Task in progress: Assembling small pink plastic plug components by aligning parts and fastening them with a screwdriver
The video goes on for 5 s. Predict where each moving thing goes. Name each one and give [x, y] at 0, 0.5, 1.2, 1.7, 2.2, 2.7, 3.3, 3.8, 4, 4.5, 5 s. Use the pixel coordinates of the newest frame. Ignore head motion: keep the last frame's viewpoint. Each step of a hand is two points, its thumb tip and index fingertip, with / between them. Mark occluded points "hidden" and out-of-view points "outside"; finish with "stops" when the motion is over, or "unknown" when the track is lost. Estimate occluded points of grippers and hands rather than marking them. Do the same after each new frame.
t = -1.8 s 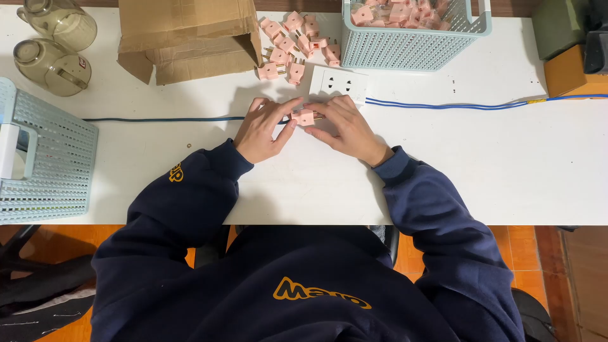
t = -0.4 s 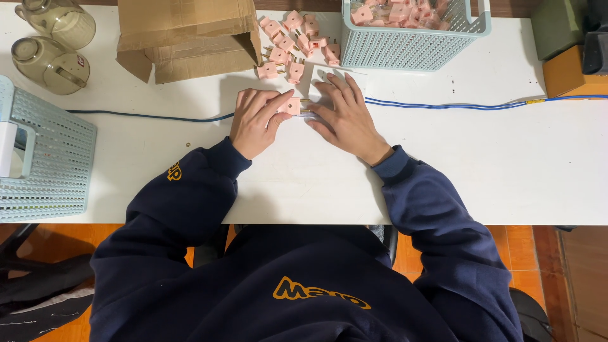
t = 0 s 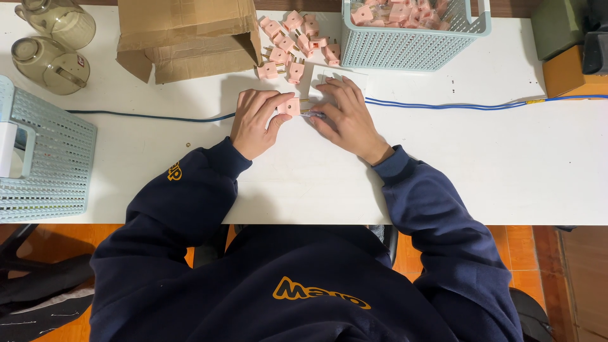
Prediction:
pink plug body with metal prongs: [291, 106] [291, 108] [293, 111] [296, 112] [298, 116] [300, 119] [304, 123] stops
clear-handled screwdriver: [314, 115] [326, 97] [340, 95] [338, 94] [331, 99] [333, 100] [328, 102] [324, 110] [322, 113] [318, 107] [317, 118]
dark blue power cable: [171, 118] [171, 119] [173, 119] [174, 118] [173, 117] [179, 114] [182, 114] [185, 115] [184, 114] [185, 112] [188, 112]
left hand: [291, 116]/[294, 92] [291, 117]/[294, 94] [294, 119]/[296, 98] [296, 119]/[296, 104] [299, 121]/[299, 108] [291, 118]/[304, 114] [305, 130]/[301, 120] [309, 133]/[303, 123] stops
right hand: [308, 117]/[315, 111] [335, 96]/[335, 92] [353, 89]/[346, 72] [348, 89]/[348, 78] [346, 98]/[340, 82] [346, 102]/[343, 87] [341, 102]/[336, 85] [334, 109]/[329, 95] [331, 114]/[324, 100] [313, 111]/[326, 95] [313, 121]/[319, 111]

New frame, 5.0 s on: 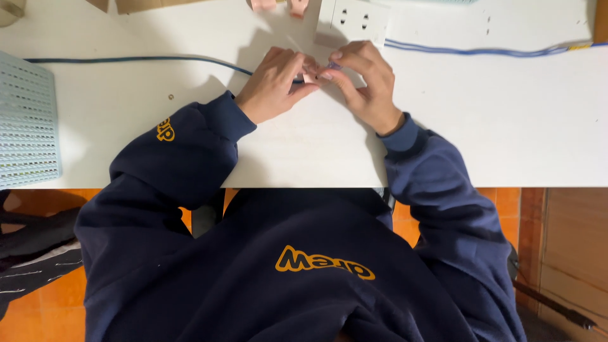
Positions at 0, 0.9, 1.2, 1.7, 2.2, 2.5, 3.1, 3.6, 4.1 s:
clear-handled screwdriver: [331, 68] [324, 55] [326, 55] [328, 63] [327, 65] [326, 67] [322, 70] [327, 66] [317, 72]
right hand: [325, 72]/[334, 59] [320, 48]/[328, 34] [335, 50]/[323, 36] [336, 61]/[322, 39] [332, 66]/[320, 45] [332, 67]/[320, 50] [321, 73]/[313, 53] [332, 68]/[320, 45] [316, 74]/[312, 54]

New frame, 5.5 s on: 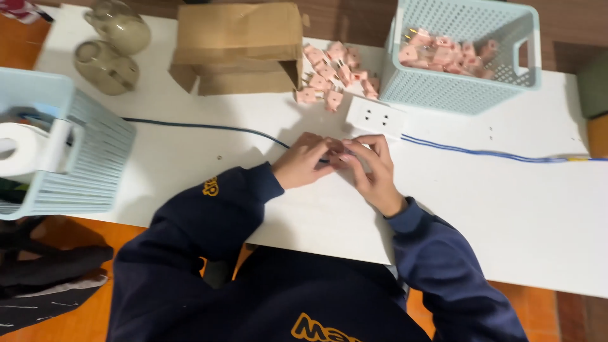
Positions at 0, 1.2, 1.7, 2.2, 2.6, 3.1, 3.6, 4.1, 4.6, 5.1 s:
pink plug body with metal prongs: [337, 161] [335, 157] [336, 156] [334, 157] [337, 154] [337, 150] [327, 141] [322, 132] [315, 131] [315, 132]
clear-handled screwdriver: [345, 153] [350, 149] [352, 148] [348, 152] [353, 148] [401, 131] [368, 156] [367, 159] [361, 168] [354, 166]
dark blue power cable: [226, 129] [224, 124] [225, 125] [224, 124] [224, 124] [225, 126] [215, 126] [214, 128] [209, 129] [208, 129]
tiny metal nut: hidden hidden hidden hidden hidden hidden [338, 158] [338, 158] [333, 158] [325, 153]
left hand: [339, 166]/[340, 151] [335, 165]/[335, 153] [335, 166]/[333, 152] [334, 165]/[330, 154] [334, 164]/[334, 151] [332, 150]/[342, 136] [319, 132]/[330, 128] [308, 122]/[319, 122] [300, 120]/[313, 121] [301, 122]/[313, 122]
right hand: [348, 155]/[347, 140] [346, 151]/[346, 135] [352, 150]/[350, 129] [347, 153]/[345, 138] [354, 151]/[354, 132] [398, 135]/[403, 112] [357, 147]/[349, 141] [352, 155]/[350, 151] [344, 163]/[337, 159] [336, 161]/[330, 159]

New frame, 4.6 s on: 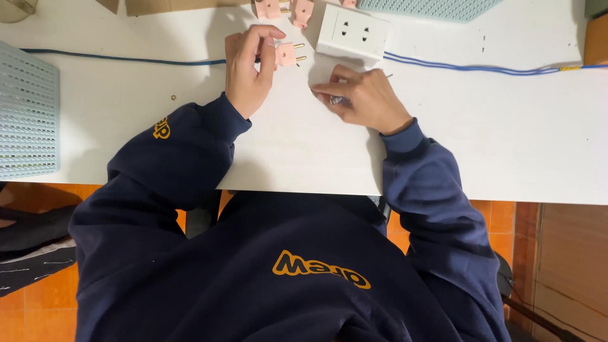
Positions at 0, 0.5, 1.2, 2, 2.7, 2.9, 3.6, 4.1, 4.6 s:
pink plug body with metal prongs: [286, 55] [286, 56] [285, 57] [310, 88] [309, 90] [309, 89] [315, 85] stops
pink plug cover: hidden hidden hidden [310, 86] [321, 74] [328, 67] stops
clear-handled screwdriver: [342, 98] [335, 97] [330, 89] [340, 96] [348, 86] [353, 76] [367, 32] [341, 59] [343, 64]
dark blue power cable: [149, 61] [148, 61] [148, 62] [166, 67] stops
tiny metal nut: [311, 89] [300, 83] [296, 68] hidden hidden hidden hidden hidden hidden
left hand: [265, 41]/[282, 42] [267, 43]/[282, 43] [265, 44]/[281, 45] [310, 98]/[312, 71] [309, 100]/[308, 65] [310, 101]/[310, 74] [323, 93]/[317, 81] [326, 95]/[313, 86] [326, 94]/[313, 86]
right hand: [323, 94]/[314, 89] [313, 92]/[306, 90] [311, 80]/[300, 73] [318, 101]/[319, 81] [331, 81]/[331, 77] [334, 71]/[338, 68] [362, 39]/[366, 7] [342, 56]/[349, 35] [344, 64]/[352, 46]

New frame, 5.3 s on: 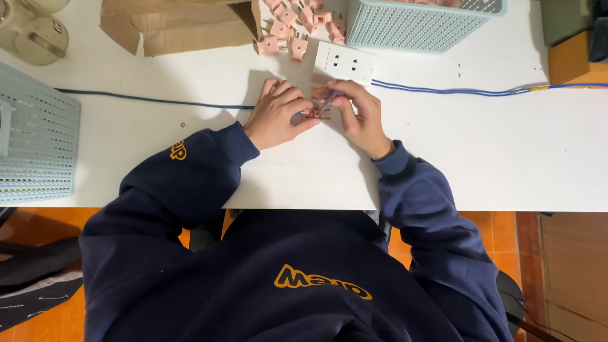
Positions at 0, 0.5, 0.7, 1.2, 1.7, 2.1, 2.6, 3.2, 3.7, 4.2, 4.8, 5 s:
right hand: [338, 96]/[332, 82] [339, 95]/[328, 79] [330, 101]/[326, 86] [331, 103]/[326, 87] [331, 105]/[326, 85] [332, 105]/[326, 86] [325, 107]/[323, 81] [325, 107]/[320, 88] [325, 106]/[321, 80] [325, 108]/[322, 85] [328, 102]/[327, 75] [331, 100]/[328, 76]

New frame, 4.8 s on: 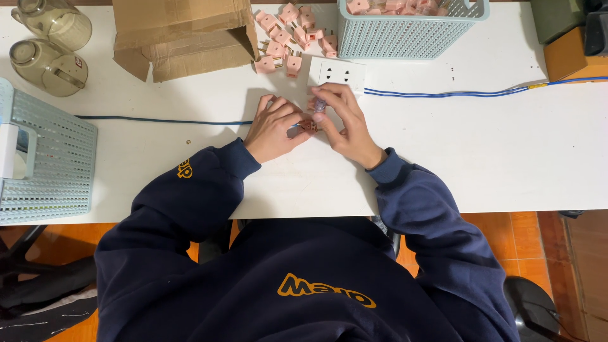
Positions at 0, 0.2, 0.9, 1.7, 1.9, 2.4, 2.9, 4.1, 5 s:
clear-handled screwdriver: [318, 107] [319, 107] [322, 110] [323, 109] [318, 113] [322, 110] [321, 111] [333, 123] [335, 123]
right hand: [318, 112]/[314, 86] [320, 109]/[315, 87] [327, 110]/[318, 88] [321, 111]/[318, 91] [315, 115]/[312, 97] [327, 110]/[320, 95] [317, 114]/[316, 96] [309, 131]/[314, 119] [318, 124]/[318, 124]

